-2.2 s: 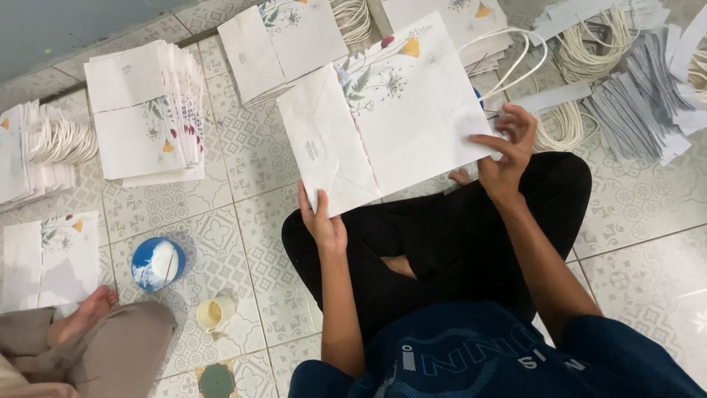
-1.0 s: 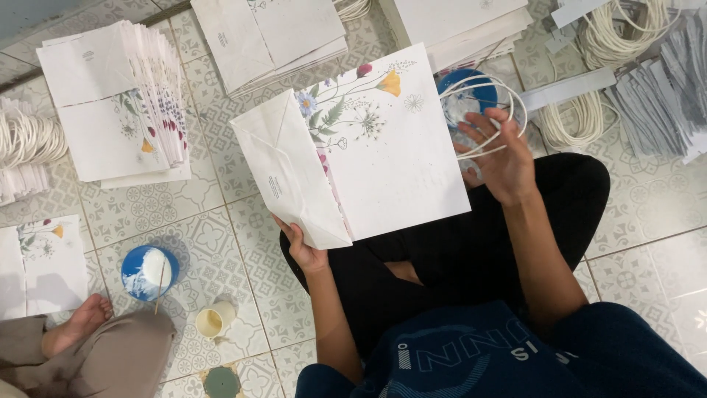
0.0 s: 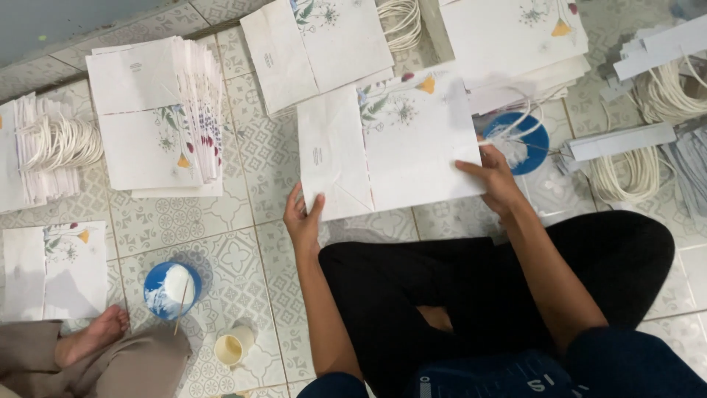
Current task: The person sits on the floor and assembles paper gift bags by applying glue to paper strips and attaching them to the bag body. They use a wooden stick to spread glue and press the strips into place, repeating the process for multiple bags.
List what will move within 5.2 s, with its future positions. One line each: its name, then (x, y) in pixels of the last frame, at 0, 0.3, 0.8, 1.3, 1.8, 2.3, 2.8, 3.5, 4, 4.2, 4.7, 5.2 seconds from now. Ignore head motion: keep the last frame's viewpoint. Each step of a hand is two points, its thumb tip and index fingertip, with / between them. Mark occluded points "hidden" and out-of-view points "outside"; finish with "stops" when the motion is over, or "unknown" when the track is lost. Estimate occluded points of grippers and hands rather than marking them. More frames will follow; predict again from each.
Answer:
floral paper bag with handles: (389, 142) (313, 40) (307, 53) (305, 55) (287, 62) stops
floral paper bag without handles: (514, 33) (514, 33) (514, 33) (514, 33) (514, 33) (458, 27) (462, 28) (426, 93) (365, 151) (364, 144) stops
left hand: (322, 195)/(299, 184) (250, 90)/(228, 78) (280, 110)/(264, 90) (280, 111)/(265, 97) (377, 94)/(367, 79) (438, 91)/(424, 77) (435, 101)/(420, 91) (366, 186)/(360, 173) (355, 231)/(344, 222) (373, 234)/(367, 222) (391, 215)/(381, 201) (387, 211)/(379, 193)
right hand: (459, 163)/(463, 146) (376, 42)/(379, 23) (362, 74)/(365, 54) (361, 78)/(360, 62) (499, 38)/(512, 23) (529, 56)/(543, 49) (540, 65)/(554, 59) (510, 106)/(516, 99) (454, 187)/(460, 173) (473, 182)/(475, 170) (477, 208)/(468, 196) (601, 163)/(600, 147)

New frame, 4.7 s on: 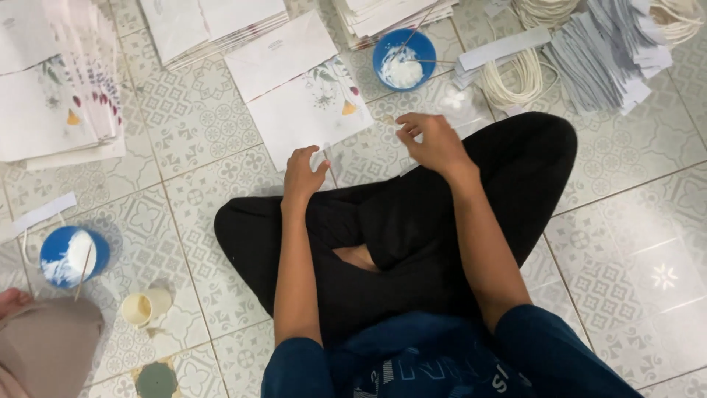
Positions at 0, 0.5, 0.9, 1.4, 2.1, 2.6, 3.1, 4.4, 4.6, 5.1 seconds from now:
paper strip with cord handle: (504, 48) (504, 48) (511, 54) (514, 51) (351, 56) (306, 126) (310, 130) (327, 136) (324, 133) (295, 135)
paper strip with cord handle: hidden hidden hidden hidden (499, 42) (499, 42) (503, 56) (318, 128) (314, 124) (285, 125)
left hand: (328, 161)/(317, 149) (328, 162)/(318, 144) (329, 159)/(317, 147) (328, 156)/(318, 142) (300, 116)/(323, 116) (302, 137)/(309, 134) (301, 143)/(308, 147) (321, 156)/(312, 154) (312, 154)/(308, 151) (286, 156)/(281, 150)
right hand: (406, 134)/(397, 124) (519, 74)/(518, 57) (492, 97)/(508, 85) (502, 80)/(509, 80) (369, 96)/(369, 91) (423, 99)/(422, 97) (507, 99)/(508, 93) (358, 144)/(360, 139) (356, 144)/(356, 141) (328, 151)/(325, 140)

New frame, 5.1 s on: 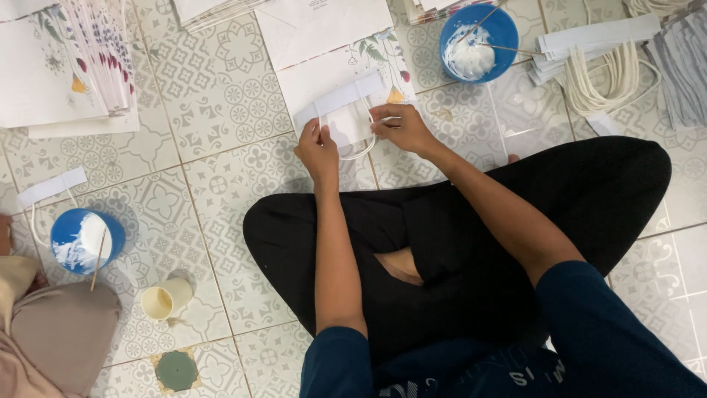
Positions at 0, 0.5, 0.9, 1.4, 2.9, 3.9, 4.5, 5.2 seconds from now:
paper strip with cord handle: (340, 106) (350, 117) (339, 108) stops
paper strip with cord handle: (338, 98) (322, 112) (341, 108) (414, 74) (412, 78) (412, 80) (412, 80) (417, 63)
wooden glue stick: (506, 49) (506, 49) (506, 49) (508, 50) (509, 26) (504, 30) (509, 27) (528, 9)
left hand: (325, 128)/(319, 121) (296, 126)/(294, 116) (324, 119)/(329, 140) (386, 104)/(392, 94) (405, 108)/(413, 113) (405, 110)/(413, 111) (406, 111)/(409, 107) (405, 98)/(409, 88)
right hand: (374, 128)/(371, 115) (376, 133)/(372, 118) (558, 29)/(571, 6) (527, 65)/(529, 45) (542, 4)/(545, 12) (531, 9)/(537, 19) (544, 3)/(551, 12) outside

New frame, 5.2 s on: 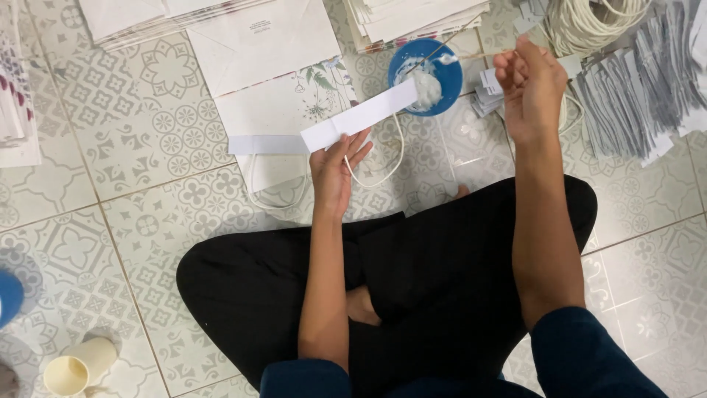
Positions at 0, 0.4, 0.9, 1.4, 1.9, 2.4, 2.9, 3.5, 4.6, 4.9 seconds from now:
wooden glue stick: (470, 57) (406, 95) (384, 103) (383, 104) (387, 101) (389, 99) (398, 95) (407, 90) (378, 115) (403, 96)
left hand: (345, 139)/(348, 126) (345, 142)/(353, 124) (354, 143)/(361, 127) (354, 143)/(359, 123) (354, 144)/(359, 125) (353, 143)/(362, 128) (349, 141)/(358, 127) (347, 142)/(356, 129) (353, 141)/(364, 132) (351, 140)/(363, 131)
right hand: (527, 39)/(523, 48) (446, 63)/(449, 66) (421, 78)/(430, 76) (418, 82)/(428, 82) (421, 82)/(433, 82) (422, 82)/(440, 87) (427, 79)/(437, 83) (443, 72)/(451, 79) (401, 107)/(409, 106) (430, 85)/(437, 89)

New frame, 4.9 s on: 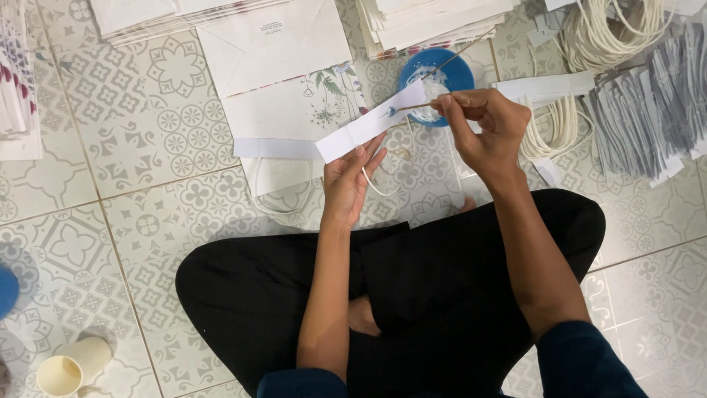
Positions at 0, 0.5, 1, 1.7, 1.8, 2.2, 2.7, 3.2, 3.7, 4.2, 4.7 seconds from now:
paper strip with cord handle: (372, 122) (371, 121) (374, 120) (373, 120) (373, 120) (374, 127) (372, 132) (360, 132) (364, 134) (357, 133) (357, 133)
wooden glue stick: (418, 106) (400, 117) (394, 125) (402, 116) (415, 108) (395, 124) (398, 124) (434, 110) (430, 109) (436, 110) (438, 105)
left hand: (361, 147)/(373, 138) (361, 148)/(371, 138) (362, 149)/(372, 145) (362, 151)/(371, 142) (361, 149)/(370, 139) (364, 154)/(366, 144) (359, 153)/(355, 123) (347, 153)/(342, 122) (348, 157)/(340, 127) stops
right hand: (446, 96)/(453, 101) (429, 106)/(438, 111) (423, 113)/(434, 117) (431, 106)/(441, 110) (448, 96)/(456, 101) (429, 109)/(438, 113) (432, 110)/(442, 113) (485, 76)/(492, 67) (476, 79)/(486, 81) (490, 78)/(505, 85) (492, 76)/(510, 89)

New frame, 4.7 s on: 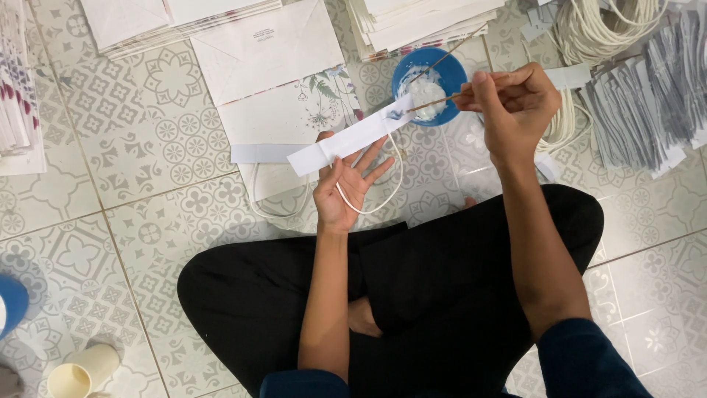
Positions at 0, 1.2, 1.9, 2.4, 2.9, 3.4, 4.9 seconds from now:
paper strip with cord handle: (350, 136) (333, 132) (333, 132) (335, 132) (339, 133) (340, 132) (358, 136)
wooden glue stick: (428, 105) (461, 83) (439, 90) (437, 88) (436, 86) (442, 82) (345, 143)
left hand: (341, 159)/(331, 130) (321, 155)/(308, 123) (276, 164)/(311, 122) (267, 175)/(314, 122) (281, 159)/(318, 123) (277, 163)/(315, 122) (290, 159)/(332, 124)
right hand: (480, 75)/(498, 87) (495, 61)/(509, 66) (452, 76)/(461, 79) (446, 75)/(456, 80) (449, 74)/(458, 78) (456, 67)/(466, 71) (373, 126)/(378, 123)

